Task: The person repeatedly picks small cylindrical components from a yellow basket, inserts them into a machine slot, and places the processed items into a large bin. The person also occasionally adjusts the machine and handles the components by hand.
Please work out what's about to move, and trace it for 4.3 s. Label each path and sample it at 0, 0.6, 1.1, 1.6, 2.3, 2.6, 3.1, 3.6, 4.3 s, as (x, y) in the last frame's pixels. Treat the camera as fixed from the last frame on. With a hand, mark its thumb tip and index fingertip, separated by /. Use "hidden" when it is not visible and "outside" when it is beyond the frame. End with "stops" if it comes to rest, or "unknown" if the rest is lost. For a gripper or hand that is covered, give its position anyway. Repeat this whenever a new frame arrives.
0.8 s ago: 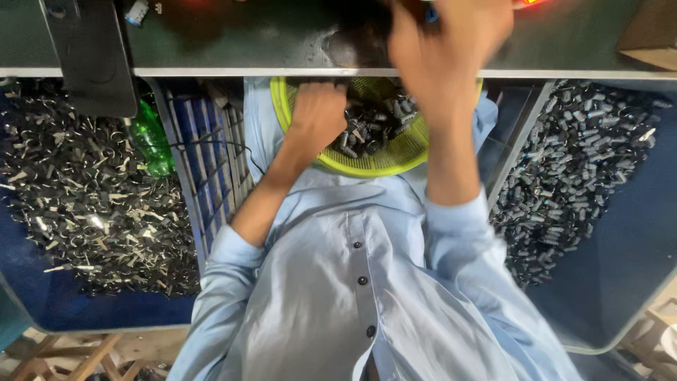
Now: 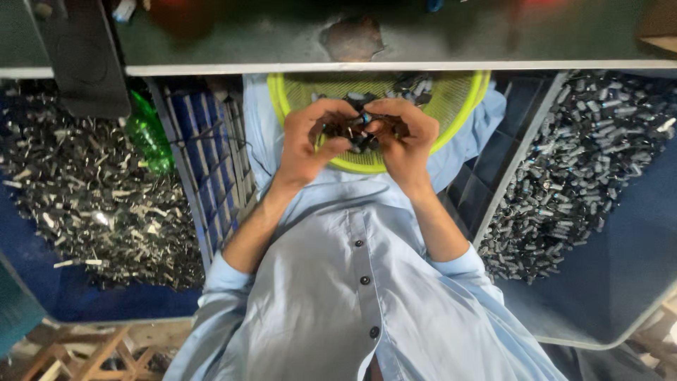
small grey cylindrical component with blue end: (365, 117) (363, 119) outside hidden hidden hidden hidden hidden hidden
small grey cylindrical component with blue end: hidden hidden hidden hidden (344, 105) (338, 110) (324, 132) (381, 113) (345, 145)
left hand: (353, 138)/(351, 115) (342, 156)/(347, 143) (302, 128)/(304, 118) (298, 135)/(308, 144) (325, 113)/(317, 100) (320, 124)/(314, 115) (312, 148)/(297, 142) (238, 202)/(204, 190) (320, 141)/(323, 141)
right hand: (372, 121)/(374, 109) (372, 114)/(382, 115) outside outside/(404, 6) (350, 110)/(350, 100) (341, 114)/(356, 98) (329, 133)/(353, 126) (368, 108)/(385, 93) (356, 143)/(364, 141)

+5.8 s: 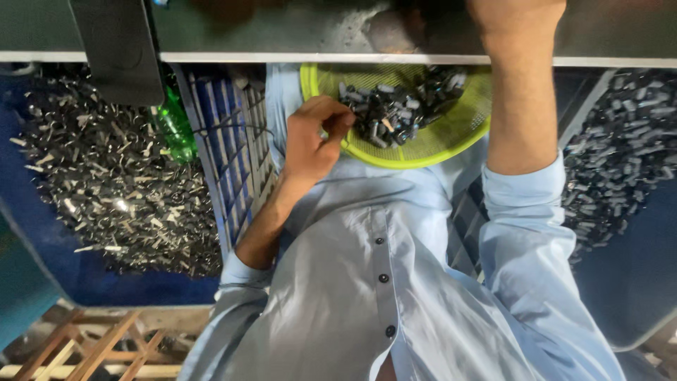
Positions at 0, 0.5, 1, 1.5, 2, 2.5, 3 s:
small grey cylindrical component with blue end: hidden hidden hidden (392, 115) (397, 117) (483, 38) hidden
left hand: (349, 119)/(346, 117) (381, 110)/(379, 86) (377, 110)/(380, 94) (375, 133)/(378, 133) (382, 125)/(383, 112) (365, 120)/(370, 111) (348, 112)/(351, 122)

